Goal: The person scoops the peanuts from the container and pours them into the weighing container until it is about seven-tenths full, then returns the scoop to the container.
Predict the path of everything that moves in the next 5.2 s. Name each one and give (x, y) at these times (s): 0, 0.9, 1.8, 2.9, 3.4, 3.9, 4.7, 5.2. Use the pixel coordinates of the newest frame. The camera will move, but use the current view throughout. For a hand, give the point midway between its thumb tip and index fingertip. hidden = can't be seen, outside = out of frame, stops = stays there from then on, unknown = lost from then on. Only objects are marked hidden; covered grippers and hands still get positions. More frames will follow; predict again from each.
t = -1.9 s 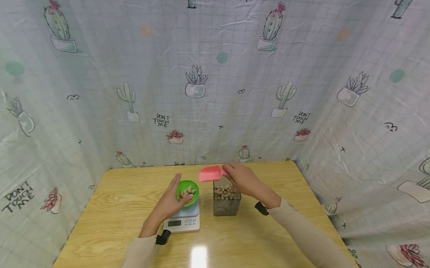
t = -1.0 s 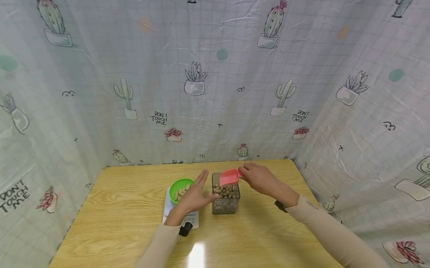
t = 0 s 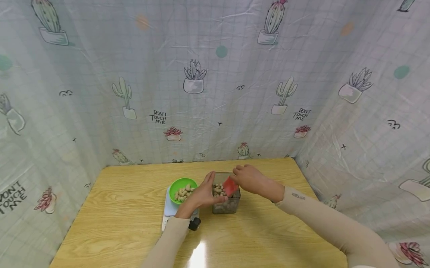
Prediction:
right hand: (234, 182) (229, 185) (229, 187) (230, 180) (228, 183) (229, 186) (226, 185) (231, 185)

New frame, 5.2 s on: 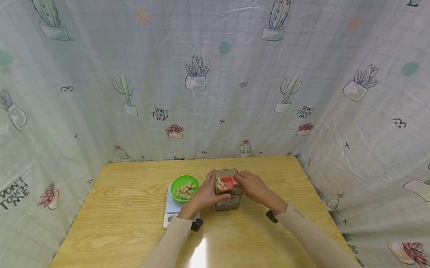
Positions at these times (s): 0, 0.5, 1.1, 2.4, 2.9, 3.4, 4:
pink plastic scoop: (226, 183) (229, 183) (232, 180) (221, 168) (210, 172) (202, 176) (197, 183)
large scoopful of peanuts: (221, 184) (223, 182) (226, 180) (215, 168) (203, 171) (195, 178) (191, 185)
left hand: (221, 182) (221, 182) (221, 182) (197, 176) (186, 182) (180, 188) (179, 190)
right hand: (233, 184) (238, 183) (241, 183) (230, 169) (218, 173) (209, 177) (205, 182)

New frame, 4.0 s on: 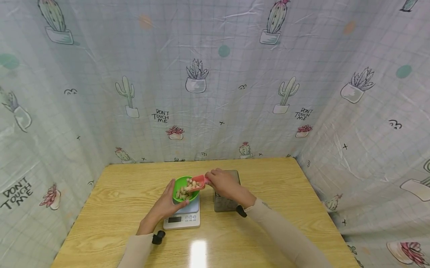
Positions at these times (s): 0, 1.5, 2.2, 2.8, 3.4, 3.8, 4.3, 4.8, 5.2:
pink plastic scoop: (198, 183) (197, 178) (206, 164) (227, 163) (229, 176) (229, 180) (226, 183) (222, 186) (224, 182)
left hand: (179, 190) (179, 190) (177, 185) (190, 179) (214, 178) (219, 182) stops
right hand: (205, 182) (202, 174) (215, 164) (237, 165) (239, 176) (236, 178) (231, 181) (227, 185) (231, 181)

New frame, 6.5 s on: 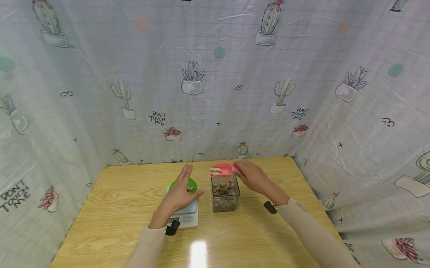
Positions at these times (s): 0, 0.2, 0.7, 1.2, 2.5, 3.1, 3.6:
pink plastic scoop: (222, 170) (215, 168) (200, 173) (196, 179) (205, 172) (224, 172) (229, 182)
small scoopful of peanuts: (216, 171) (208, 170) (194, 175) (190, 182) hidden hidden hidden
left hand: (196, 177) (187, 177) (171, 183) (172, 191) (176, 187) (182, 178) unknown
right hand: (231, 171) (224, 169) (209, 173) (203, 179) (213, 172) (233, 173) (236, 181)

